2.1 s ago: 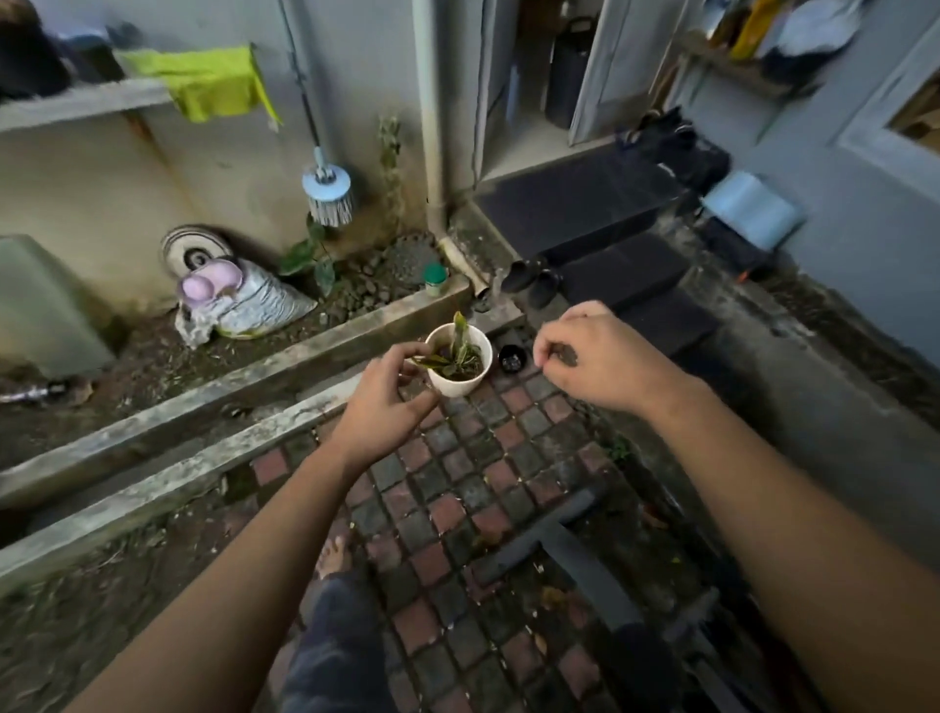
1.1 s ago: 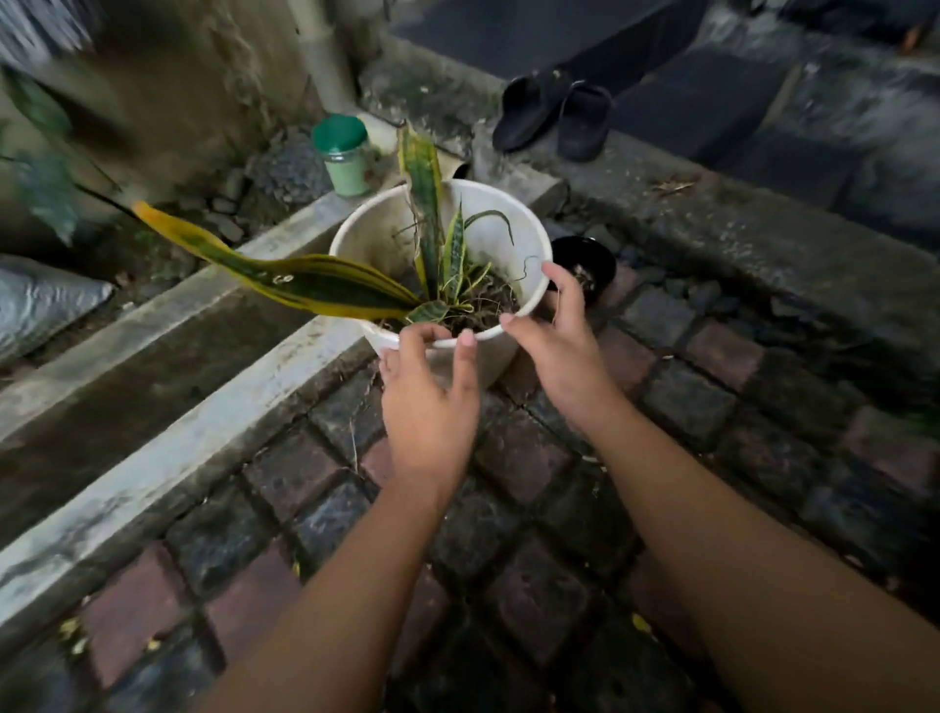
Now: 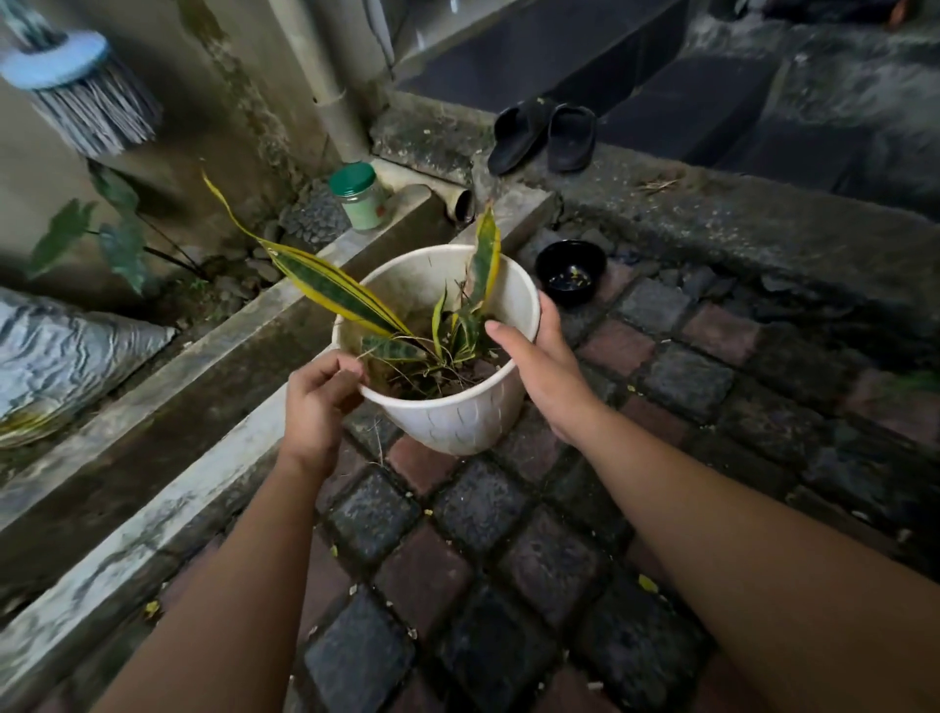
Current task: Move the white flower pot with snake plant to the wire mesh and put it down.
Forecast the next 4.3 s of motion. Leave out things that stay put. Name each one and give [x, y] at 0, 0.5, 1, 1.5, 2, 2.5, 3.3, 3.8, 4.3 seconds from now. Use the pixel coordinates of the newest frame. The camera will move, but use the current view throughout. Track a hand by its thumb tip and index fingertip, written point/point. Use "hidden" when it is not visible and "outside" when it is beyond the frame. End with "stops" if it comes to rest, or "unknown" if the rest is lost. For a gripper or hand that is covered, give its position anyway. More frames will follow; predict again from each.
white flower pot with snake plant: [438, 344] [438, 345] [432, 341] [431, 318] outside hidden hidden hidden hidden
left hand: [362, 376]/[366, 378] [473, 395]/[361, 372] [473, 443]/[399, 384] [432, 398]/[377, 335] outside unknown
right hand: [485, 324]/[513, 282] [484, 398]/[522, 331] [491, 417]/[523, 331] [485, 377]/[525, 297] outside unknown

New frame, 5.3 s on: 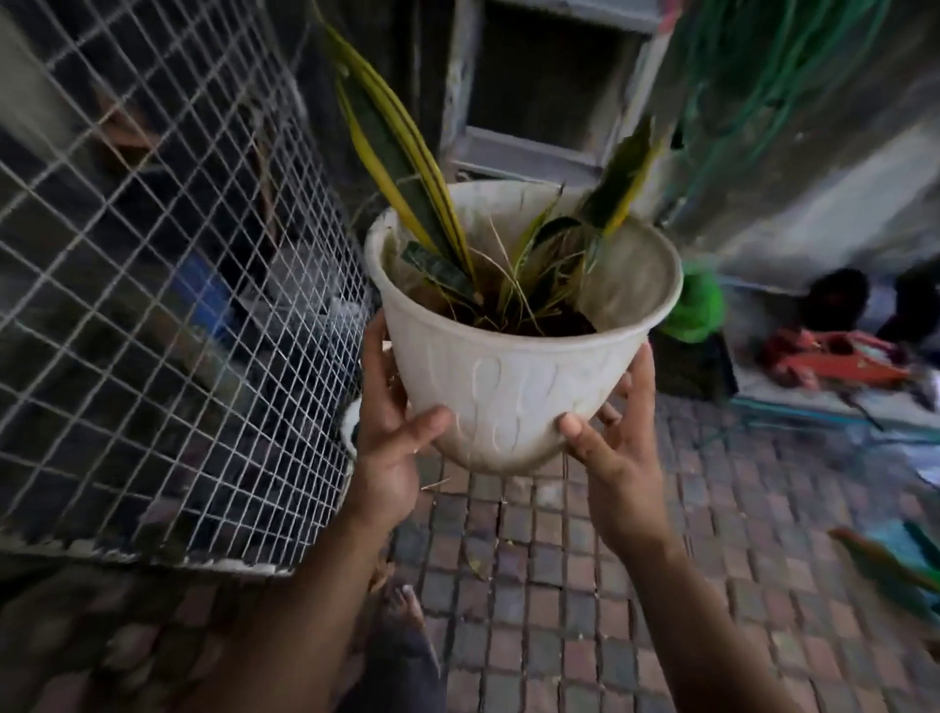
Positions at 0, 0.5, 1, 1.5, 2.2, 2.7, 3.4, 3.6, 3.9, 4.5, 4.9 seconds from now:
white flower pot with snake plant: [517, 323] [464, 226] [403, 379] [379, 533] [354, 523] [356, 521] [369, 541] stops
left hand: [458, 409]/[398, 307] [429, 264]/[384, 263] [404, 435]/[371, 444] [390, 553]/[349, 574] [383, 557]/[333, 566] [395, 543]/[341, 552] [344, 587]/[334, 587] [364, 571]/[347, 571] [373, 570]/[365, 566] [375, 565]/[375, 564] [382, 556]/[376, 571]
right hand: [556, 415]/[630, 331] [530, 258]/[527, 213] [465, 346]/[438, 328] [416, 530]/[399, 493] [392, 519]/[374, 488] [393, 511]/[378, 487] [384, 502]/[374, 493] [378, 510]/[367, 498] [382, 507]/[372, 506] [376, 500]/[368, 503] [375, 502]/[365, 501]

